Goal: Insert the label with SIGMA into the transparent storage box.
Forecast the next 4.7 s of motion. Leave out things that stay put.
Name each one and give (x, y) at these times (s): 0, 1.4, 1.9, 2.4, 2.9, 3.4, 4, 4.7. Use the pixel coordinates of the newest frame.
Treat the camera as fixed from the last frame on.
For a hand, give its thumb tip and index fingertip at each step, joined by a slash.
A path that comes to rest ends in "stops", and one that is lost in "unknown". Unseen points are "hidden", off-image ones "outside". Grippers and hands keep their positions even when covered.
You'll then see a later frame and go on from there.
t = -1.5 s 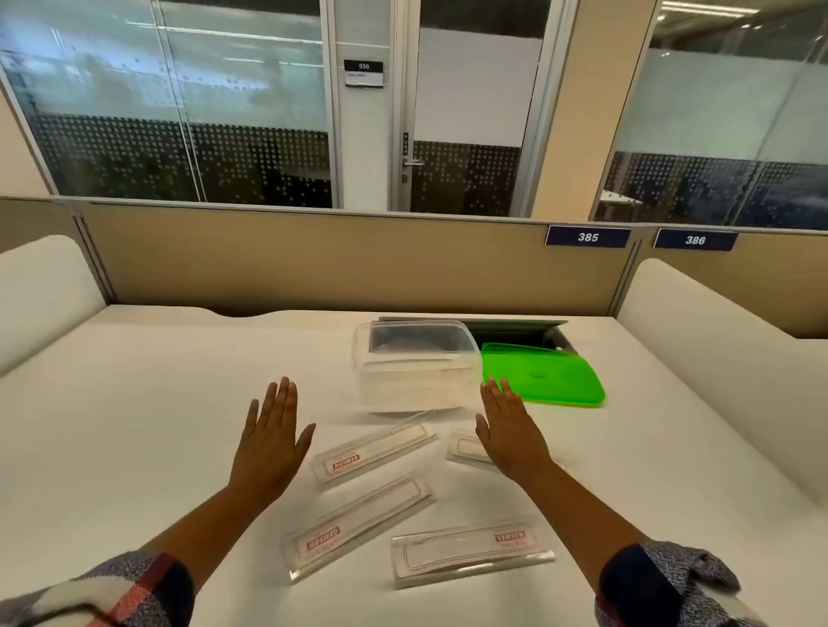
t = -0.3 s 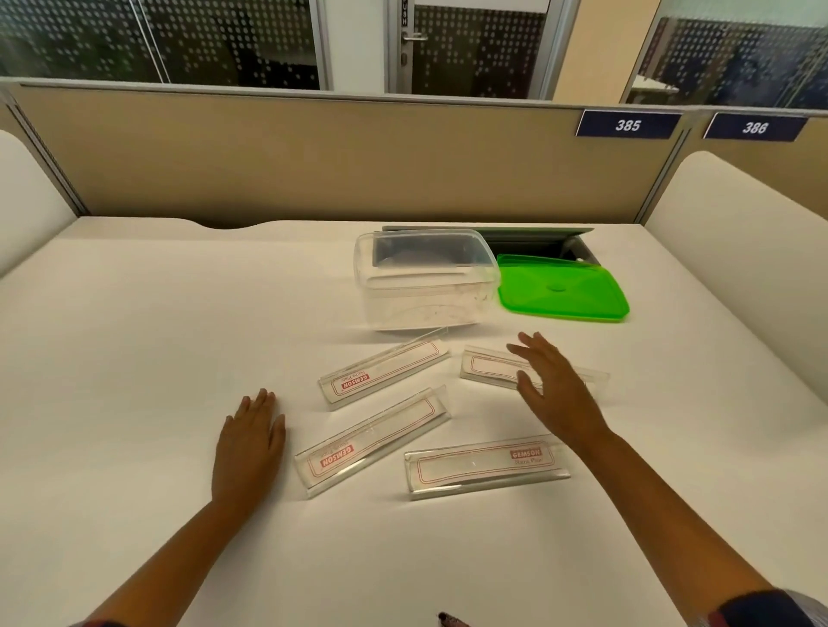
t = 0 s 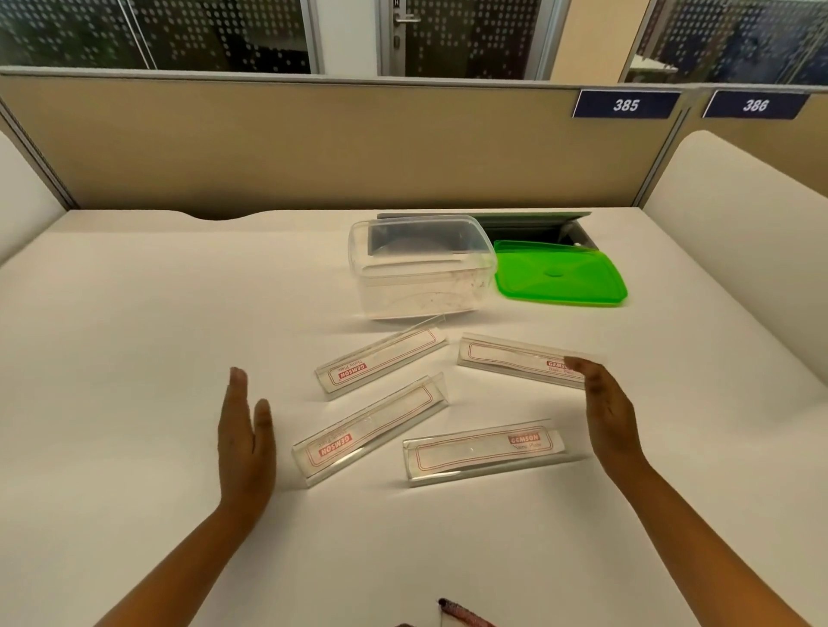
clear label holder marked SIGMA: (486, 451) (486, 437) (485, 392) (442, 305) (420, 253) (417, 228) (423, 236) (421, 249)
left hand: (266, 398)/(245, 367) (413, 446)/(412, 453) (399, 377)/(407, 391) (351, 295)/(364, 308) (344, 247)/(356, 255) (347, 208)/(360, 211) (370, 226)/(368, 224) (387, 231)/(374, 232)
right hand: (584, 371)/(560, 361) (568, 400)/(558, 430) (567, 344)/(551, 379) (516, 302)/(526, 274) (479, 247)/(485, 229) (476, 219)/(481, 212) (476, 226)/(479, 226) (449, 248)/(475, 235)

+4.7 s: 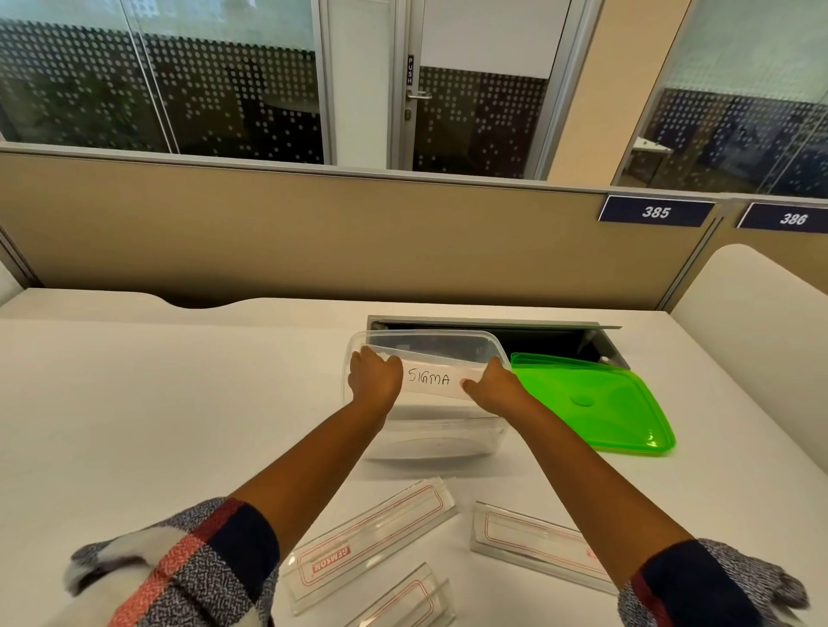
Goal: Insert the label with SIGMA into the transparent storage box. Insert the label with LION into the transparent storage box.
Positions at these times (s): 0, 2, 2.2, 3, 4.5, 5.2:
clear label holder marked SIGMA: (430, 378) (426, 391) (426, 388) (428, 393) (429, 399) (429, 399)
clear label holder marked LION: (400, 608) (400, 608) (400, 608) (400, 608) (360, 626) outside
right hand: (462, 377)/(493, 357) (465, 372)/(480, 361) (467, 374)/(480, 367) (462, 368)/(477, 360) (440, 604)/(440, 555) (441, 589)/(441, 561)

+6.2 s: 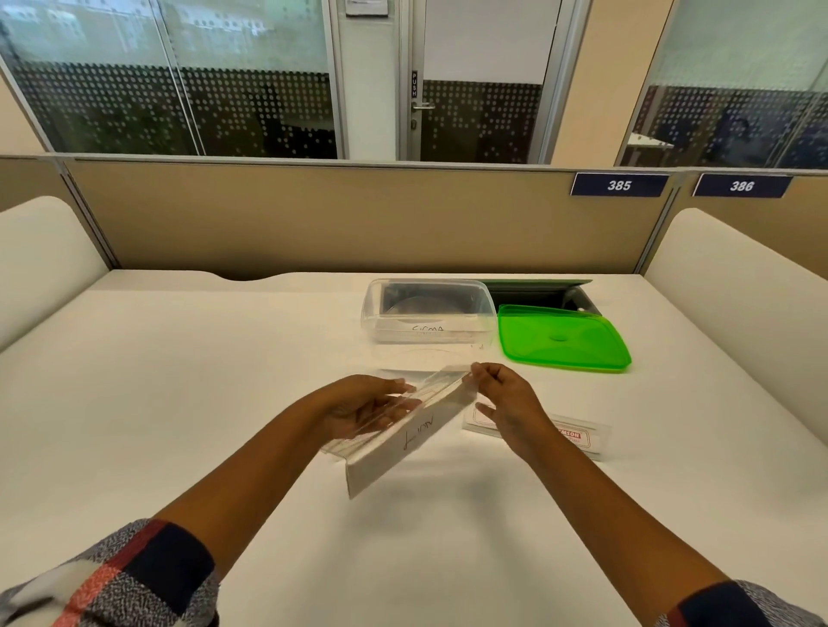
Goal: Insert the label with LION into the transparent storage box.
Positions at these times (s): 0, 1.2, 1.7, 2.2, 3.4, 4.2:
clear label holder marked LION: (410, 430) (436, 303) (434, 301) (430, 322) (428, 352) (426, 345)
left hand: (406, 387)/(415, 395) (365, 283)/(372, 292) (378, 282)/(380, 285) (376, 295)/(371, 302) (398, 310)/(388, 312) (397, 357)/(400, 351)
right hand: (470, 366)/(469, 372) (499, 277)/(505, 284) (495, 284)/(491, 291) (491, 292)/(494, 311) (482, 321)/(486, 317) (477, 389)/(480, 375)

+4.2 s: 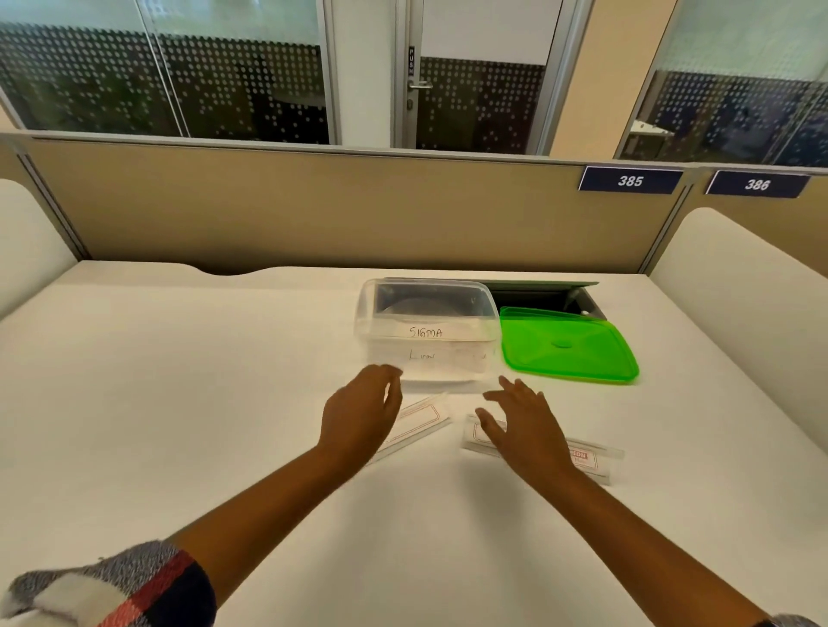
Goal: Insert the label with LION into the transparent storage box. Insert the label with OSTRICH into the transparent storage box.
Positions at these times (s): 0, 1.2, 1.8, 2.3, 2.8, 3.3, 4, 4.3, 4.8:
clear label holder marked OSTRICH: (541, 449) (541, 449) (542, 451) (518, 464) (453, 432) (423, 349) (433, 288) (430, 299) (430, 316)
left hand: (394, 376)/(397, 367) (391, 525)/(407, 495) (391, 526)/(407, 495) (429, 474)/(425, 433) (391, 412)/(400, 426) (335, 314)/(347, 325) (369, 271)/(376, 279) (373, 286)/(377, 289) (392, 294)/(383, 297)
right hand: (480, 408)/(483, 391) (486, 444)/(493, 406) (498, 424)/(501, 423) (462, 440)/(463, 434) (430, 435)/(429, 409) (483, 347)/(483, 329) (489, 279)/(497, 274) (485, 287)/(493, 289) (478, 299)/(484, 294)

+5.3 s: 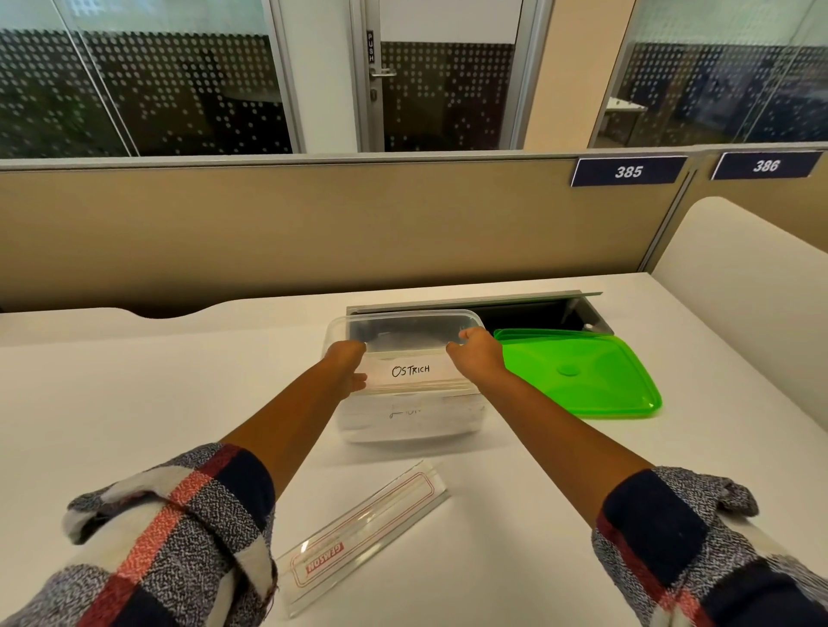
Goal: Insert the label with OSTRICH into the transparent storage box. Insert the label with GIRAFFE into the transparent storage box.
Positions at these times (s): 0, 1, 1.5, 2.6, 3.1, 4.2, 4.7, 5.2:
clear label holder marked GIRAFFE: (362, 535) (362, 535) (362, 535) (366, 532) (383, 528) (387, 461) (402, 394) (406, 357)
left hand: (367, 348)/(357, 351) (389, 383)/(376, 357) (312, 543)/(297, 493) (287, 601)/(290, 599) (315, 625)/outside (276, 501)/(282, 488) (300, 422)/(286, 400) (307, 355)/(305, 335)
right hand: (451, 343)/(465, 333) (466, 376)/(464, 358) (464, 489)/(466, 455) (465, 531)/(459, 482) (472, 493)/(467, 478) (486, 449)/(489, 412) (494, 407)/(504, 361) (491, 346)/(497, 329)

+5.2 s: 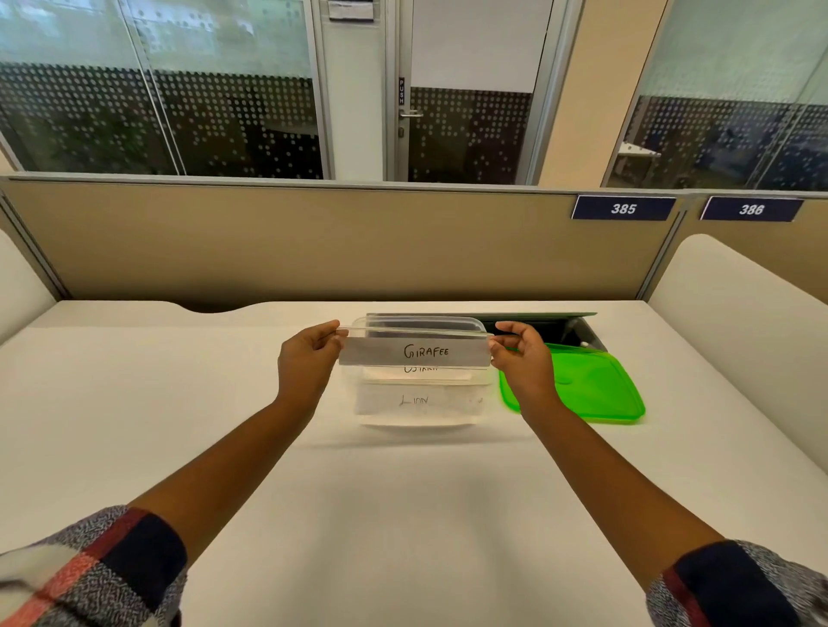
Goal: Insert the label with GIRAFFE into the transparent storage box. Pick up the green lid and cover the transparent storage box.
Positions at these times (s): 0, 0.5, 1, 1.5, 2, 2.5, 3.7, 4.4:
clear label holder marked GIRAFFE: (417, 349) (422, 354) (422, 362) (424, 372) (425, 377) (425, 383) (424, 398) (424, 398)
left hand: (337, 337)/(335, 322) (345, 350)/(350, 341) (349, 347)/(349, 341) (363, 353)/(352, 350) (370, 363)/(360, 360) (375, 368)/(363, 363) (386, 483)/(383, 448) (376, 500)/(360, 454)
right hand: (489, 343)/(495, 330) (488, 341)/(495, 324) (488, 350)/(493, 339) (487, 357)/(487, 339) (481, 357)/(487, 341) (482, 357)/(483, 346) (499, 475)/(482, 446) (486, 479)/(503, 443)

